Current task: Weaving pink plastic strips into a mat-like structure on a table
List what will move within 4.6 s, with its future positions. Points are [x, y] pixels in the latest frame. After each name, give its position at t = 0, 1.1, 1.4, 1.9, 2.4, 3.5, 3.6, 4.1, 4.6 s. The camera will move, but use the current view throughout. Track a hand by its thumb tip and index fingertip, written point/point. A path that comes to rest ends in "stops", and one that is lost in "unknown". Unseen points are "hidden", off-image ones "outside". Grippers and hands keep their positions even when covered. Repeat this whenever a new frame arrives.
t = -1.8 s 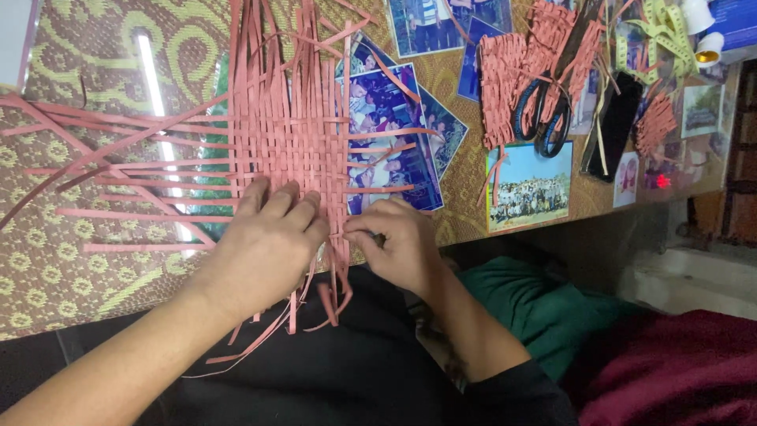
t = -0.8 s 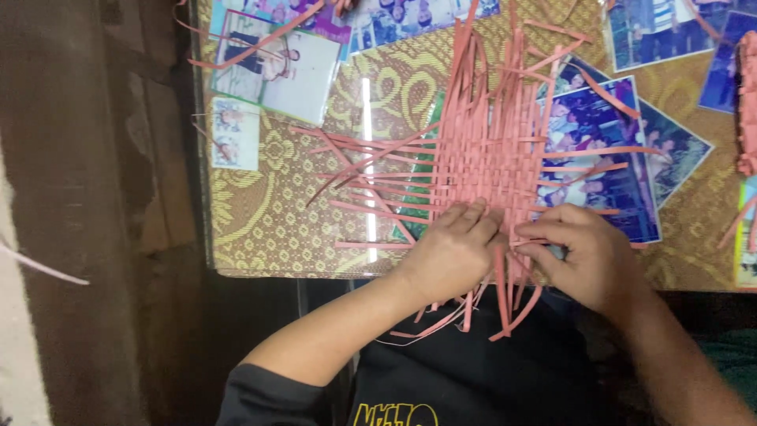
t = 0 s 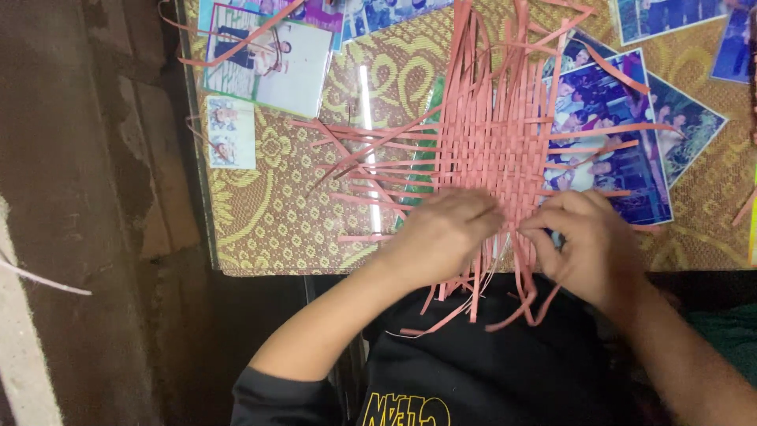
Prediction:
left hand: [482, 236]/[504, 217] [431, 237]/[462, 210] [435, 236]/[458, 212] [441, 224]/[461, 213] [468, 240]/[478, 213] [466, 233]/[479, 222] [468, 233]/[480, 225] [476, 237]/[507, 218] [519, 243]/[554, 221]
right hand: [531, 229]/[522, 230] [477, 230]/[472, 214] [477, 231]/[477, 222] [478, 224]/[478, 219] [520, 236]/[517, 225] [545, 218]/[535, 209] [549, 237]/[544, 214] [552, 218]/[549, 222] [566, 217]/[547, 221]

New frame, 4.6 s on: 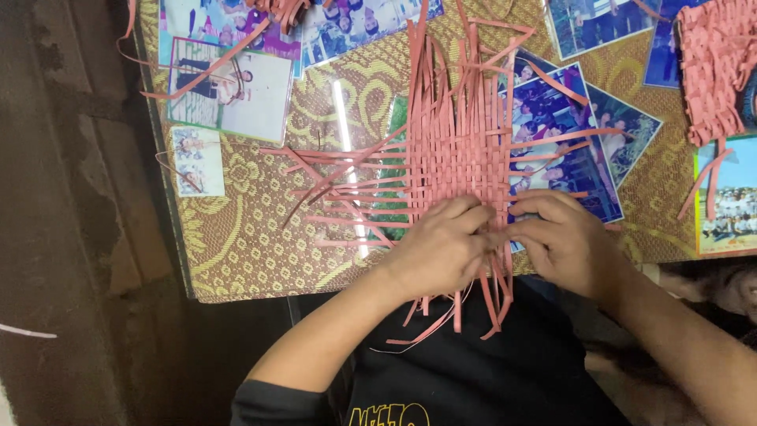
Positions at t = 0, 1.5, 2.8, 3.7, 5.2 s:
left hand: [480, 255]/[511, 232] [476, 261]/[506, 239] [502, 252]/[499, 249] [496, 262]/[502, 246] [432, 259]/[462, 235]
right hand: [521, 227]/[504, 232] [555, 246]/[555, 230] [513, 262]/[515, 260] [547, 226]/[549, 218] [526, 242]/[515, 240]

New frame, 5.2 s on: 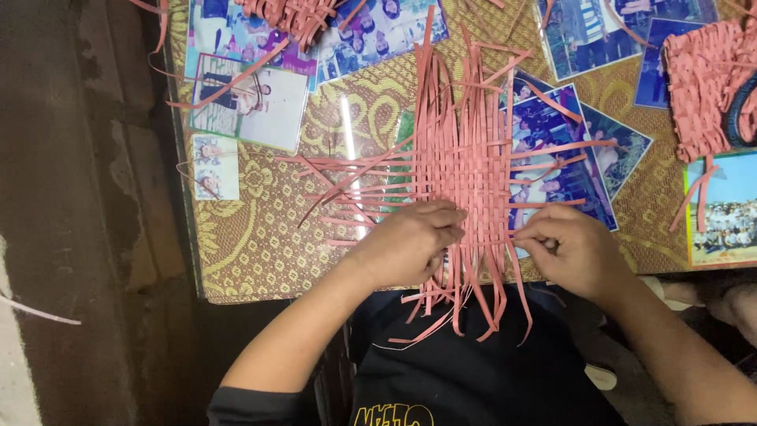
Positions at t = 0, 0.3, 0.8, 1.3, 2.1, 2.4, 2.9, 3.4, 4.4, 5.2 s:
pink woven strip mat with loose ends: [462, 187] [463, 185] [464, 184] [462, 186] [464, 182] [462, 180] [464, 187] [467, 182] [474, 175] [472, 173]
left hand: [435, 255]/[464, 234] [443, 246]/[462, 229] [452, 241]/[460, 232] [439, 244]/[450, 241] [414, 245]/[425, 234] [419, 254]/[428, 239] [411, 274]/[421, 263] [383, 254]/[384, 241] [442, 237]/[451, 227] [454, 231]/[460, 225]
right hand: [525, 242]/[515, 240] [522, 235]/[528, 216] [474, 240]/[472, 237] [472, 238]/[465, 231] [466, 237]/[460, 232] [469, 228]/[464, 219] [522, 236]/[519, 229] [493, 254]/[485, 236] [486, 233]/[480, 225] [488, 235]/[479, 228]

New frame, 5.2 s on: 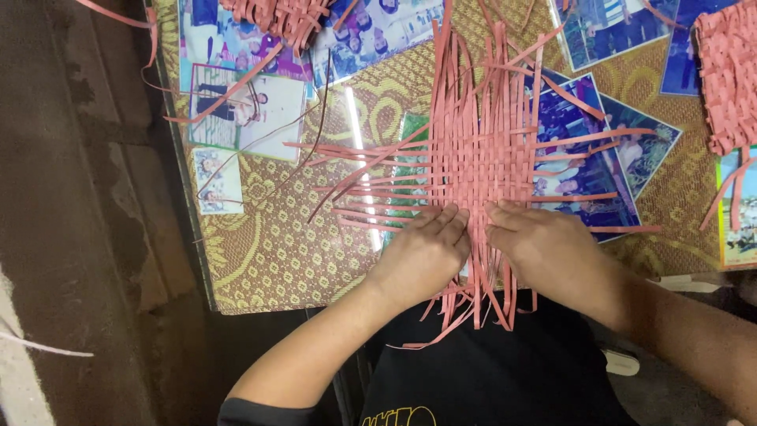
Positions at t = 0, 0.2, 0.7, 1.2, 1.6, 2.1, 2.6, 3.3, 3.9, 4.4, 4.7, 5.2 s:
pink woven strip mat with loose ends: [480, 179] [480, 178] [481, 178] [481, 184] [482, 185] [485, 193] [485, 188] [484, 188] [484, 186] [482, 188] [481, 185] [480, 191]
left hand: [463, 242]/[469, 235] [462, 241]/[465, 235] [465, 241]/[466, 234] [455, 246]/[484, 230] [490, 245]/[502, 234] [508, 253]/[505, 249] [468, 252]/[494, 238] [443, 260]/[471, 235] [459, 256]/[481, 242] [514, 270]/[535, 240] [505, 273]/[538, 235] [395, 259]/[422, 224]
right hand: [499, 243]/[490, 236] [499, 243]/[489, 235] [500, 239]/[489, 231] [543, 247]/[530, 241] [543, 248]/[534, 242] [537, 249]/[534, 247] [545, 266]/[523, 243] [547, 256]/[533, 237] [541, 238]/[533, 235] [552, 240]/[539, 233] [581, 224]/[571, 220] [540, 236]/[524, 224]

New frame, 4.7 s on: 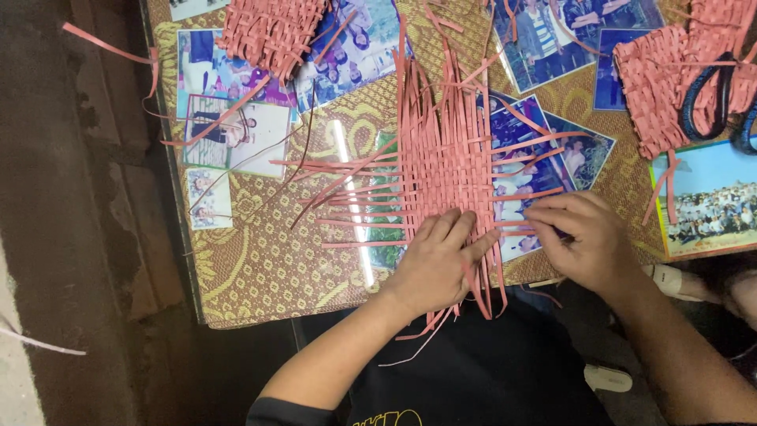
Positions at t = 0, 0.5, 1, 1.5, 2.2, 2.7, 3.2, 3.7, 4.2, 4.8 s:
pink woven strip mat with loose ends: [447, 188] [445, 193] [488, 44] [418, 207] [436, 217] [429, 216] stops
left hand: [473, 267]/[499, 230] [374, 259]/[396, 225] [294, 198]/[205, 176] [455, 255]/[456, 230] [477, 249]/[473, 231] [473, 251]/[476, 227] [477, 250]/[473, 224] [471, 245]/[466, 233] [471, 249]/[467, 234] [471, 248]/[461, 227]
right hand: [535, 217]/[526, 214] [502, 231]/[485, 220] [511, 95]/[522, 83] [471, 212]/[471, 221] [527, 273]/[505, 264] [504, 243]/[493, 242] [488, 244]/[489, 240] [484, 229]/[479, 228] [480, 223]/[481, 228] [484, 236]/[482, 235]

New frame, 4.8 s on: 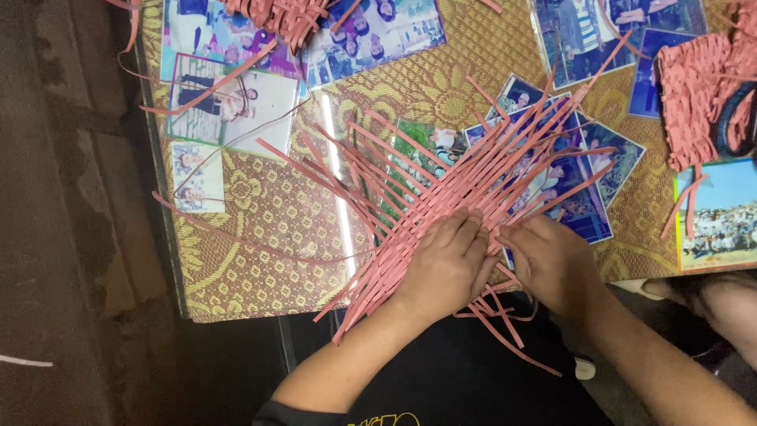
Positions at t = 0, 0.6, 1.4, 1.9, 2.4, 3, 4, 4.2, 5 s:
pink woven strip mat with loose ends: [447, 217] [450, 215] [459, 214] [460, 210] [459, 201] [461, 200] [463, 201] [465, 199] [459, 200]
left hand: [496, 256]/[486, 232] [494, 256]/[486, 232] [470, 265]/[471, 224] [478, 229]/[478, 210] [490, 214]/[476, 188] [487, 209]/[475, 187] [482, 189]/[463, 166] [482, 189]/[460, 167] [471, 194]/[476, 172]
right hand: [504, 241]/[501, 239] [506, 229]/[500, 230] [517, 269]/[519, 261] [510, 225]/[526, 202] [493, 218]/[499, 202] [485, 219]/[497, 204] [556, 184]/[555, 173] [535, 151]/[532, 142] [511, 164]/[514, 157]

